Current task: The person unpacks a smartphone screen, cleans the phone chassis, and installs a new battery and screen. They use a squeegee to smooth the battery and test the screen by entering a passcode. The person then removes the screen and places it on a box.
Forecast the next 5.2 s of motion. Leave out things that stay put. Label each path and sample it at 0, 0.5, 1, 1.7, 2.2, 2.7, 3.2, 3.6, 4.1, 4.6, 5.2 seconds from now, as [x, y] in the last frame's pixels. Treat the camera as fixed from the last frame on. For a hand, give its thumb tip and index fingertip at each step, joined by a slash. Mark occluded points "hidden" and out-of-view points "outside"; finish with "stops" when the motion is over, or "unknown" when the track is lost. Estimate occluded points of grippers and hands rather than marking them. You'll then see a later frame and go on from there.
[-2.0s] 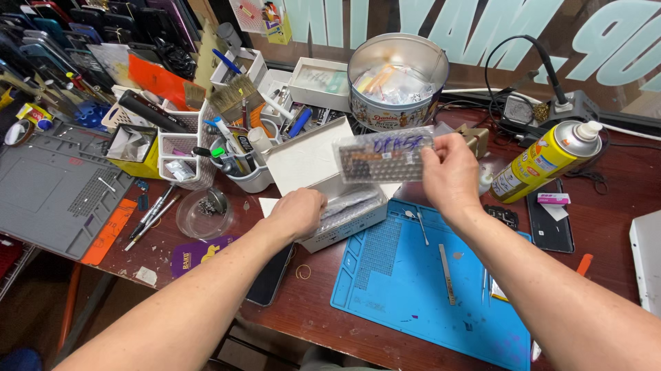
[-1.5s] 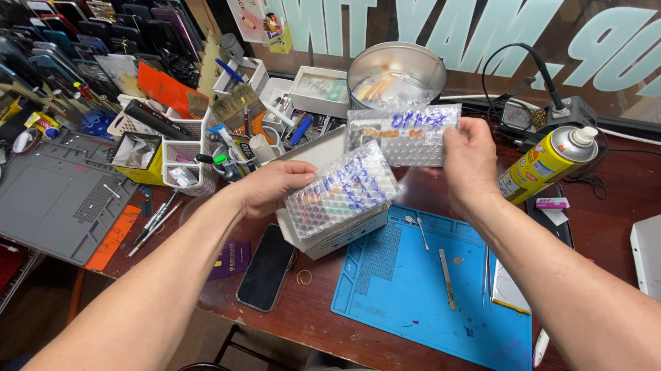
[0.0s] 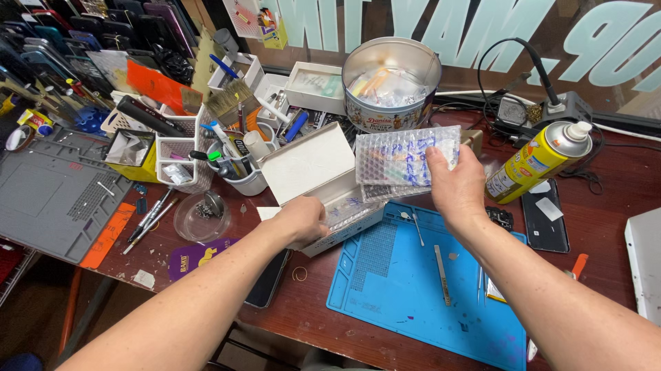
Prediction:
bubble-wrap packet with dark screen: [398, 192] [414, 181] hidden hidden hidden hidden hidden hidden hidden hidden hidden
bubble-wrap packet with lots of blue writing: [407, 158] [431, 149] [410, 181] [405, 171] [375, 166] [369, 181] [338, 207] stops
bubble-wrap sleeve marked A15: [349, 209] [333, 184] [384, 160] [358, 154] [323, 144] [327, 156] [373, 172] [415, 202] [483, 215] [579, 298] [413, 269]
replacement phone screen with orange flex cable: hidden hidden hidden hidden hidden hidden hidden [527, 106] [520, 201] [573, 248] [435, 265]
left hand: [325, 236]/[317, 223] [304, 183]/[304, 184] [366, 200]/[355, 188] [339, 186]/[331, 182] [308, 178]/[303, 175] [304, 183]/[296, 178] [337, 183]/[331, 172] [387, 215]/[395, 198] [500, 213]/[507, 203] [545, 241]/[550, 233] [424, 252]/[429, 244]
right hand: [429, 150]/[435, 152] [461, 137]/[467, 137] [405, 148]/[396, 154] [404, 164]/[400, 137] [365, 167]/[387, 123] [361, 168]/[372, 122] [413, 141]/[414, 145] [594, 71]/[583, 79] [570, 132]/[548, 128] [529, 190]/[516, 180] [517, 235]/[508, 214]

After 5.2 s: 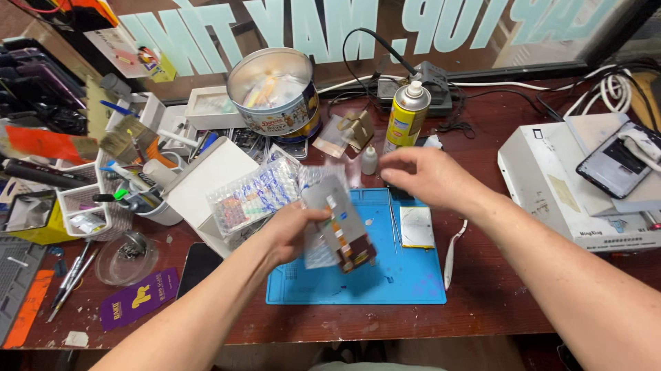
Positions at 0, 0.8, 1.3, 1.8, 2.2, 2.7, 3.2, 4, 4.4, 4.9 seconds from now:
bubble-wrap sleeve marked A15: [318, 232] [329, 244] stops
replacement phone screen with orange flex cable: [339, 224] [327, 260] stops
small white cleaning wipe: [642, 147] [642, 147] [645, 143] [623, 106] [458, 100] [470, 94] [482, 87] outside [647, 131] [633, 147]
black phone chassis: [620, 160] [620, 160] [620, 160] [620, 160] [620, 160] [620, 160] [620, 160] [639, 153] [637, 153] [630, 151]
left hand: [327, 215]/[334, 208] [445, 214]/[432, 199] [584, 146]/[555, 124] [416, 124]/[386, 102] [429, 126]/[397, 105] [423, 128]/[393, 106] [426, 146]/[404, 131] [644, 184]/[605, 161] [645, 185]/[603, 148] [642, 187]/[598, 148]
right hand: [382, 175]/[377, 161] [529, 166]/[530, 162] [637, 152]/[627, 142] [606, 109]/[600, 102] [446, 94]/[444, 86] [417, 100]/[416, 94] [474, 86]/[472, 76] [656, 145]/[650, 142] [637, 132]/[637, 130] [632, 164]/[626, 158]

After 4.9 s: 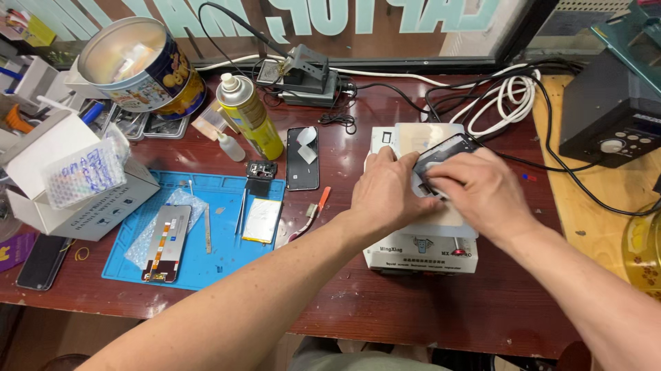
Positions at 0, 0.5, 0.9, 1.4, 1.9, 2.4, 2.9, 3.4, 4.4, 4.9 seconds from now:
small white cleaning wipe: [444, 161] [419, 179] [398, 194] hidden hidden hidden [446, 181] [457, 171] [420, 179] [455, 150]
black phone chassis: [436, 165] [436, 174] [439, 176] [441, 172] [432, 182] [441, 172] [429, 178] [432, 178] [425, 179] [431, 181]
left hand: [435, 207]/[413, 158] [380, 188]/[379, 188] [380, 186]/[380, 187] [384, 181]/[382, 185] [387, 186]/[381, 187] [363, 165]/[383, 187] [384, 186]/[385, 192] [385, 184]/[381, 188] stops
right hand: [432, 179]/[431, 172] [396, 190]/[397, 187] [400, 182]/[401, 180] [401, 200]/[401, 196] [424, 174]/[424, 172] [387, 193]/[386, 187] [445, 195]/[443, 193] [451, 189]/[452, 188] [437, 181]/[439, 168] [450, 148]/[454, 147]

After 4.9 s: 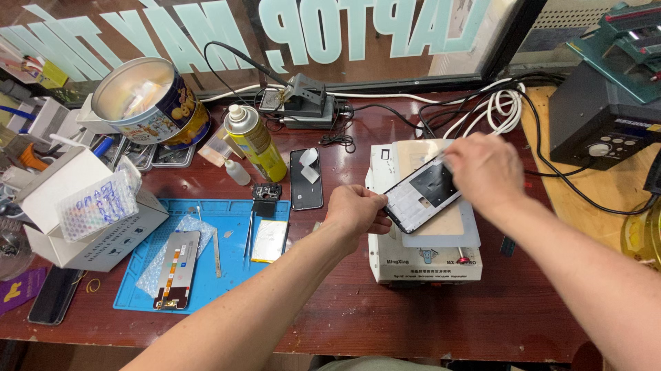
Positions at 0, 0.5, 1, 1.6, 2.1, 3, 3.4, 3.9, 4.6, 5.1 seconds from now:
small white cleaning wipe: [447, 162] [495, 168] [489, 164] [470, 164] [452, 151] hidden hidden [546, 199] stops
black phone chassis: [428, 192] [441, 179] [397, 129] [390, 134] [379, 139] [414, 172] [444, 163] [439, 174] [432, 180] [428, 183]
left hand: [382, 199]/[380, 204] [446, 212]/[419, 181] [373, 111]/[424, 122] [358, 115]/[420, 121] [349, 121]/[409, 127] [440, 175]/[397, 146] [415, 159]/[413, 146] [416, 170]/[409, 159] [407, 159]/[423, 159] [418, 157]/[418, 161]
right hand: [443, 160]/[446, 160] [518, 152]/[517, 153] [518, 149]/[505, 155] [482, 147]/[475, 148] [462, 132]/[455, 130] [521, 184]/[527, 181] [471, 168]/[463, 165] [463, 176]/[458, 172] [464, 158]/[456, 157] [452, 164]/[446, 166]

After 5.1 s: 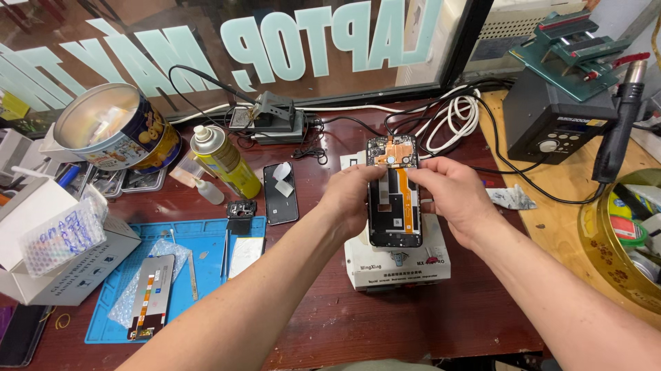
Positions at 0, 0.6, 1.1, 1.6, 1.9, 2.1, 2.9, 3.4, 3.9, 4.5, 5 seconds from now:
white phone battery with yellow edge: [247, 257] [247, 257] [247, 257] [241, 259] [252, 245] [269, 216] [306, 217] [249, 225] [187, 229] [246, 235] [231, 263]
metal tweezers: [225, 254] [225, 254] [225, 254] [225, 254] [225, 254] [225, 254] [225, 254] [225, 254] [225, 254] [225, 254] [212, 240]
left hand: [382, 166]/[383, 170] [401, 167]/[396, 169] [296, 217]/[296, 215] [249, 262]/[227, 243] [255, 238]/[254, 237] [274, 205]/[283, 204] [306, 201]/[309, 197] [242, 216]/[251, 207] [169, 222]/[188, 222] [160, 267]/[166, 268] [207, 264]/[205, 257]
right hand: [413, 172]/[408, 173] [409, 169]/[405, 173] [408, 184]/[418, 172] [397, 166]/[404, 151] [315, 182]/[314, 177] [292, 201]/[301, 189] [317, 204]/[315, 217] [273, 202]/[265, 208] [204, 217]/[209, 217] [260, 231]/[264, 229] [242, 259]/[247, 255]

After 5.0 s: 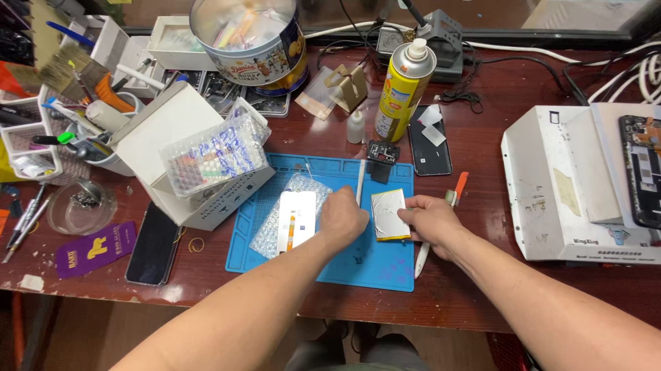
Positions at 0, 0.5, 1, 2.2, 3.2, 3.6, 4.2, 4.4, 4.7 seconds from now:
white phone battery with yellow edge: [390, 214] [377, 212] stops
blue roller squeegee with white handle: [181, 78] [181, 78] hidden [303, 96] [392, 213] [386, 201] [380, 208] [381, 205] [385, 215]
metal tweezers: [360, 185] [343, 197] stops
left hand: [358, 211]/[351, 202] [253, 99]/[246, 101] [175, 90]/[175, 86] [278, 122]/[275, 135] [384, 269]/[386, 238] [379, 270]/[383, 246] [374, 269]/[379, 241] [377, 270]/[382, 240] [369, 270]/[376, 243]
right hand: [399, 212]/[397, 208] [292, 130]/[291, 131] [228, 80]/[229, 82] [366, 137]/[351, 129] [408, 223]/[408, 200] [395, 206]/[385, 197] [397, 207]/[401, 201] [394, 205]/[397, 201] [399, 224]/[393, 209]

